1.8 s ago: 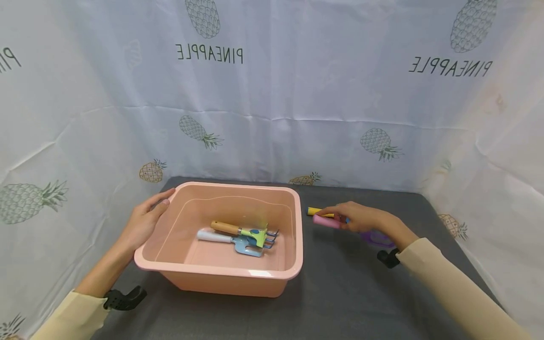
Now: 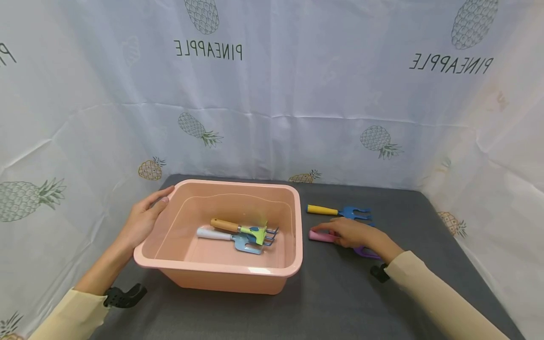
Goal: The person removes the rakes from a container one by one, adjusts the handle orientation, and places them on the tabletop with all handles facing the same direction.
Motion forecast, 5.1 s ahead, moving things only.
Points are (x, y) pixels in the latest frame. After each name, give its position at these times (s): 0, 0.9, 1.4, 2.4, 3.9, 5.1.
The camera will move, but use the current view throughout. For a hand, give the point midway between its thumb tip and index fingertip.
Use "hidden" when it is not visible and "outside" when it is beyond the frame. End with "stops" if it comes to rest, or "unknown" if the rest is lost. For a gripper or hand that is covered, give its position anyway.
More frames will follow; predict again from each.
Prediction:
right hand: (323, 237) (327, 228) (328, 208) (305, 185) (266, 185) (219, 207)

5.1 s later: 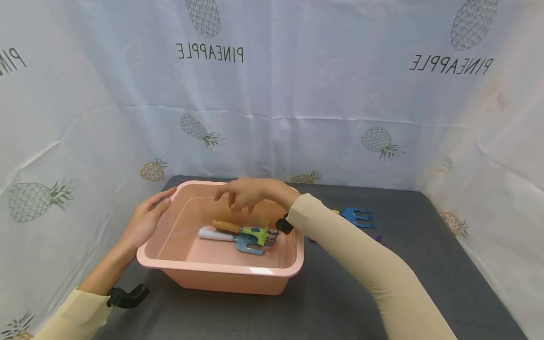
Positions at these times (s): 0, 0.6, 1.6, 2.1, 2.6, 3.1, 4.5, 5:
green rake with wooden handle: (243, 230) (243, 230) (241, 230) (240, 230) (238, 227) (238, 225) (240, 206) (252, 199)
right hand: (220, 207) (212, 222) (217, 232) (215, 231) (219, 230) (216, 225) (215, 204) (225, 196)

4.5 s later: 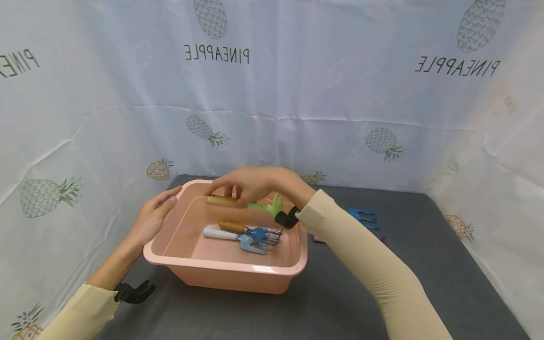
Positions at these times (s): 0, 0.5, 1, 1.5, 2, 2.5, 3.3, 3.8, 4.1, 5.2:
green rake with wooden handle: (244, 204) (256, 197) (275, 193) (311, 196) (340, 206) (355, 218) (361, 247) (357, 261) (353, 267) (350, 275)
right hand: (219, 202) (229, 194) (247, 190) (281, 194) (312, 203) (331, 213) (341, 240) (335, 256) (331, 261) (329, 275)

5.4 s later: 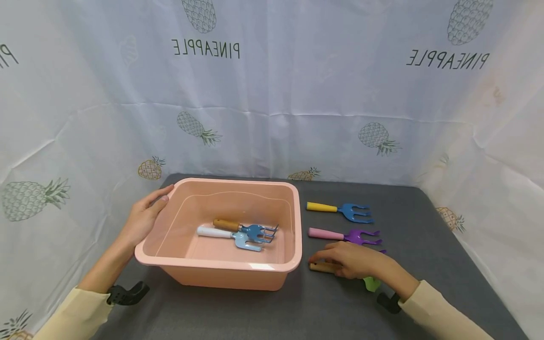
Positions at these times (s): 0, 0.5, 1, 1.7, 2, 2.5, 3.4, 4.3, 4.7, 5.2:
right hand: (324, 272) (324, 272) (324, 272) (325, 270) (325, 267) (330, 245) (312, 205) (246, 186) (221, 194) (210, 209)

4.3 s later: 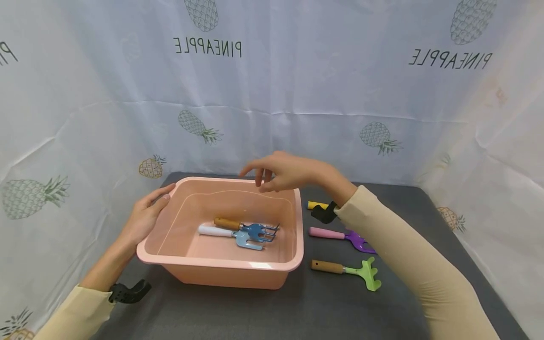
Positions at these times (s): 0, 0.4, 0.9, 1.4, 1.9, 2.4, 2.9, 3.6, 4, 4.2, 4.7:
right hand: (248, 185) (222, 193) (212, 208) (215, 220) (213, 227) (219, 228) (218, 227) (214, 228) (213, 226) (215, 224) (217, 218)

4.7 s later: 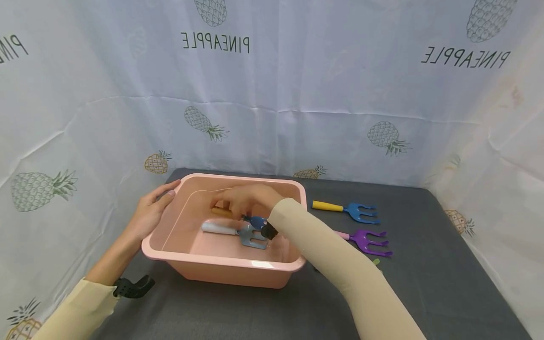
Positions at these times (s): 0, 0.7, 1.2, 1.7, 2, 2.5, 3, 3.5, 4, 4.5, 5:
blue rake with wooden handle: (246, 218) (245, 213) (246, 205) (262, 198) (279, 199) (302, 202) (326, 209) (350, 210) (375, 214) (402, 216) (418, 224)
right hand: (222, 216) (218, 207) (215, 199) (223, 194) (242, 190) (267, 190) (285, 196) (310, 200) (341, 202) (372, 206) (398, 213)

